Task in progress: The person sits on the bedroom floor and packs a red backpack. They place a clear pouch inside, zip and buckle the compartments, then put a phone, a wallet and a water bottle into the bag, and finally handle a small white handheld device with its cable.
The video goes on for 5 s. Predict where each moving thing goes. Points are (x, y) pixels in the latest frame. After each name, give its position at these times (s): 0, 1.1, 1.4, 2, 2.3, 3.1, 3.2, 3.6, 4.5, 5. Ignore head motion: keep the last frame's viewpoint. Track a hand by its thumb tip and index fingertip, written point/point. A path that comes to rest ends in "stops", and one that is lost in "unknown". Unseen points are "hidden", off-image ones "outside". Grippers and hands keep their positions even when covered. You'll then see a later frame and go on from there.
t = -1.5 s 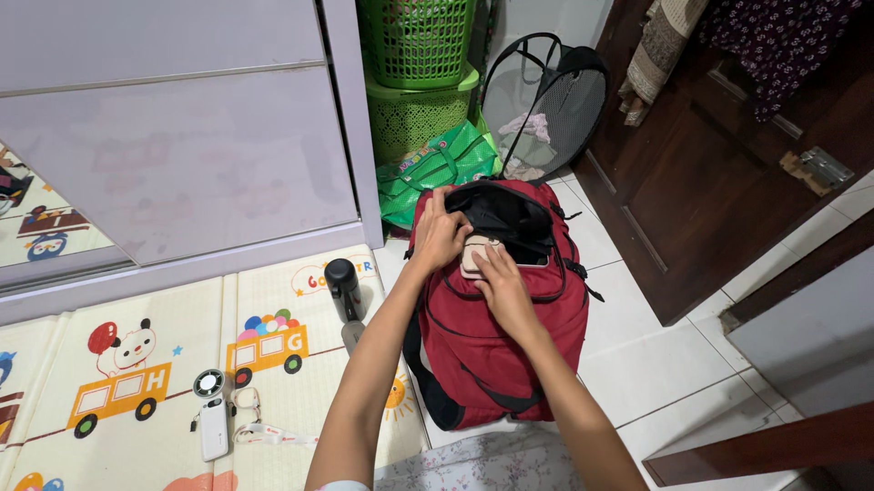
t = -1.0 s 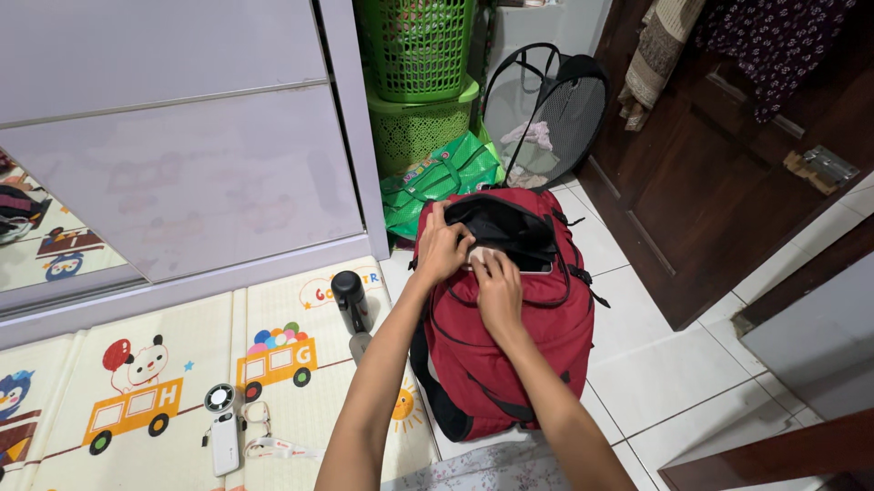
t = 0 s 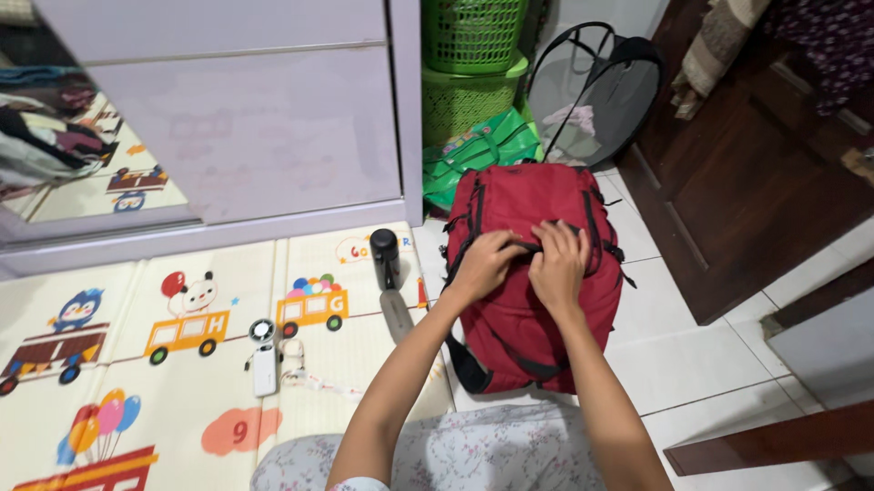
gray oblong case: (396, 316) (396, 316) (390, 315) (379, 329) (376, 315) (541, 262) (541, 258) (552, 256) (593, 242) (564, 229)
left hand: (507, 261)/(521, 250) (354, 338)/(353, 326) (347, 359)/(347, 345) (361, 341)/(361, 343) (367, 314)/(374, 310) (509, 263)/(506, 245) (511, 254)/(510, 237) (526, 235)/(526, 218) (517, 199)/(532, 182) (521, 192)/(545, 163)
right hand: (541, 251)/(536, 228) (392, 341)/(386, 320) (382, 352)/(381, 321) (378, 350)/(376, 328) (386, 349)/(391, 329) (579, 260)/(580, 253) (581, 266)/(580, 258) (578, 271)/(570, 257) (620, 249)/(614, 245) (581, 231)/(571, 228)

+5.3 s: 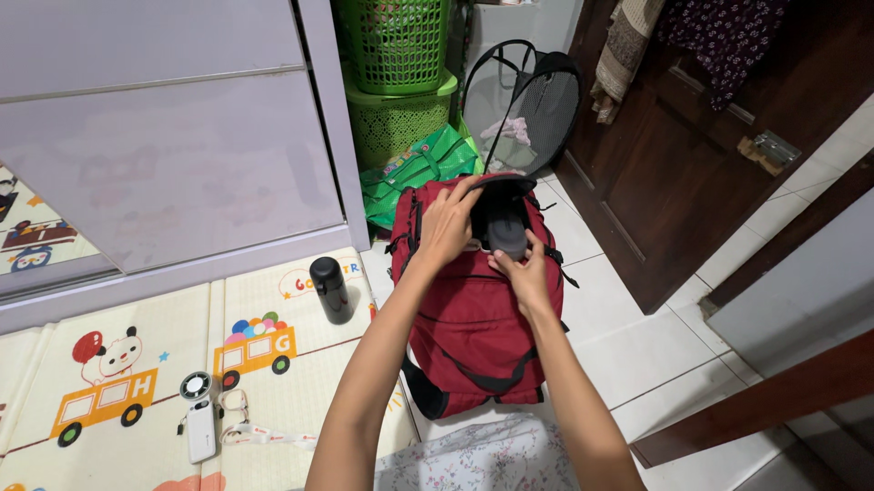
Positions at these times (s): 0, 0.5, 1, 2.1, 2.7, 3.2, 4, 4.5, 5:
red backpack: (475, 293) (476, 294) (478, 293) (484, 279) (506, 271) stops
white handheld fan with lanyard: (199, 419) (199, 419) (199, 419) (199, 419) (199, 419) (199, 419) (199, 414) (210, 393) (265, 370)
left hand: (462, 218)/(479, 187) (467, 222)/(484, 194) (466, 222)/(482, 195) (471, 303)/(480, 280) (367, 321)/(358, 284) (272, 384)/(254, 359) (218, 426)/(183, 437) (236, 409)/(202, 420) (284, 372)/(283, 362)
right hand: (500, 253)/(527, 232) (501, 227)/(525, 214) (491, 236)/(503, 212) (481, 260)/(483, 244) (390, 303)/(395, 274) (290, 391)/(285, 367) (244, 450)/(230, 429) (285, 418)/(283, 413) (334, 334)/(329, 336)

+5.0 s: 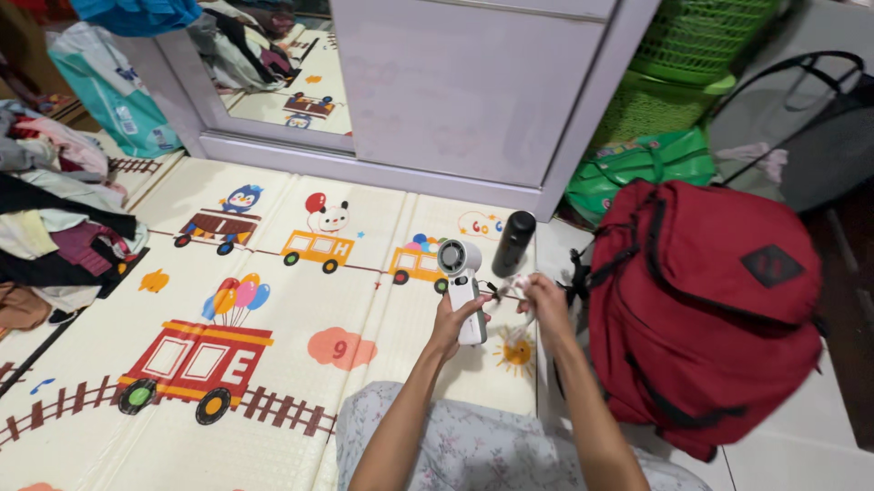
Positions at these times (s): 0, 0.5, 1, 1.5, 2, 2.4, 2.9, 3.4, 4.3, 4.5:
white handheld fan with lanyard: (464, 292) (504, 306) (495, 301) (503, 298) (511, 287) (522, 304) (504, 273) (497, 269) (513, 280) (514, 294)
left hand: (481, 302)/(477, 292) (517, 312)/(518, 303) (515, 305)/(513, 303) (526, 307)/(521, 300) (531, 294)/(528, 289) (539, 315)/(535, 306) (524, 281)/(518, 276) (517, 273)/(512, 271) (534, 293)/(528, 284) (532, 309)/(525, 301)
right hand: (527, 290)/(522, 289) (574, 285)/(564, 281) (553, 312)/(548, 310) (546, 317)/(543, 310) (548, 309)/(546, 298) (577, 292)/(575, 284) (593, 294)/(588, 299) (597, 301)/(591, 305) (551, 300)/(544, 299) (577, 286)/(571, 288)

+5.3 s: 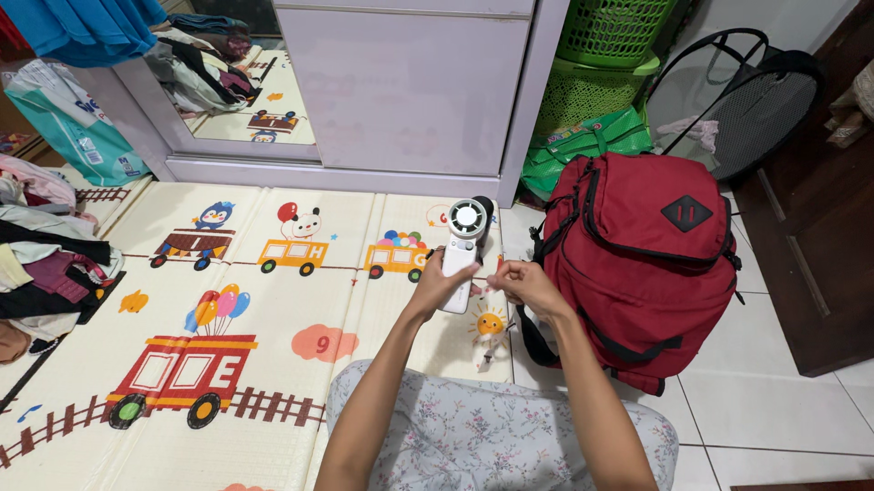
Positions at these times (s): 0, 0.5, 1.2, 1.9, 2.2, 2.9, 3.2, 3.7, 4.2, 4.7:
white handheld fan with lanyard: (460, 256) (458, 270) (461, 277) (460, 271) (452, 269) (454, 267) (453, 267) (460, 264) (457, 259) (452, 262)
left hand: (475, 266)/(464, 256) (470, 270)/(468, 256) (477, 275)/(476, 269) (484, 274)/(472, 261) (476, 265)/(472, 263) (478, 264)/(472, 256) (478, 263)/(470, 252) (486, 262)/(477, 256) (483, 257)/(478, 253) (474, 260)/(466, 256)
right hand: (489, 278)/(496, 285) (512, 276)/(509, 263) (494, 284)/(490, 280) (492, 282)/(485, 266) (506, 275)/(503, 257) (506, 277)/(502, 267) (503, 279)/(500, 269) (504, 276)/(501, 265) (507, 274)/(500, 268) (504, 285)/(499, 287)

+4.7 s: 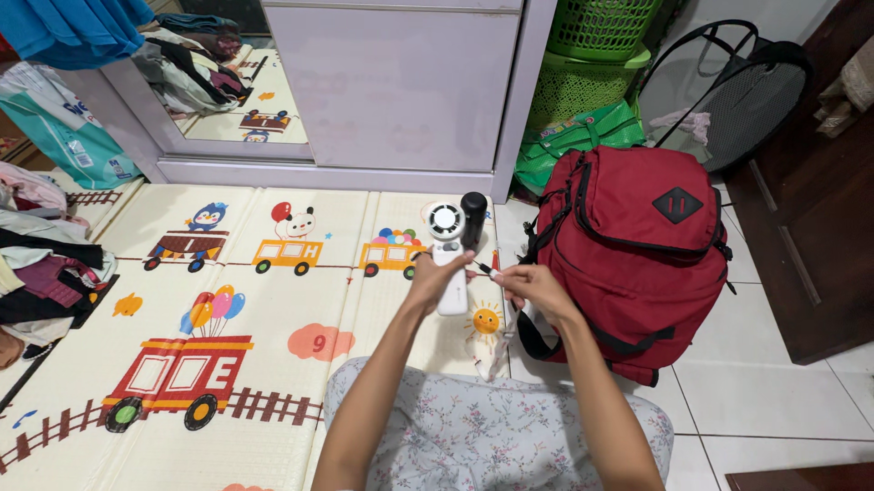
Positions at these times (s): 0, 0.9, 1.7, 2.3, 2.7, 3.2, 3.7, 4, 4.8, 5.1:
white handheld fan with lanyard: (448, 259) (457, 278) (405, 245) (443, 262) (453, 254) (402, 247) (464, 264) stops
left hand: (470, 256)/(461, 252) (463, 269)/(437, 252) (424, 237)/(427, 248) (468, 264)/(471, 257) (472, 265)/(474, 260) (427, 248)/(426, 246) (491, 283)/(496, 283) (487, 278)/(485, 281) stops
right hand: (499, 281)/(495, 284) (495, 270)/(496, 277) (511, 285)/(508, 296) (491, 269)/(491, 278) (497, 269)/(498, 282) (513, 277)/(509, 286) (495, 278)/(495, 270) (513, 267)/(506, 263) (515, 258)/(520, 250) (496, 287)/(490, 260)

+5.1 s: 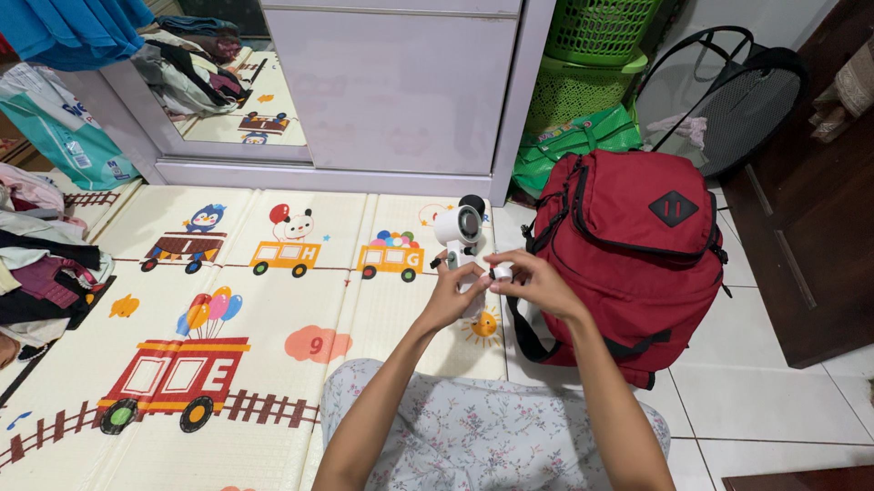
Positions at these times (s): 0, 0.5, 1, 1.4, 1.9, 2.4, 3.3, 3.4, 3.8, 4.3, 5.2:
white handheld fan with lanyard: (462, 259) (467, 266) (483, 284) (485, 293) (481, 289) (482, 275) (480, 273) (480, 273) (481, 273) (480, 274) (463, 304)
left hand: (488, 283)/(485, 279) (488, 282)/(486, 285) (478, 282)/(457, 258) (489, 306)/(463, 252) (483, 282)/(476, 262) (487, 276)/(489, 271) (484, 269)/(490, 270) (483, 268)/(489, 271) (485, 269)/(489, 270) (488, 273)/(486, 270) (467, 314)/(452, 272)
right hand: (494, 289)/(488, 263) (518, 266)/(512, 255) (515, 258)/(515, 239) (485, 274)/(495, 261) (485, 268)/(496, 260) (493, 267)/(502, 264) (500, 267)/(497, 256) (501, 266)/(499, 256) (499, 272)/(499, 258) (498, 272)/(499, 265) (542, 209)/(539, 187)

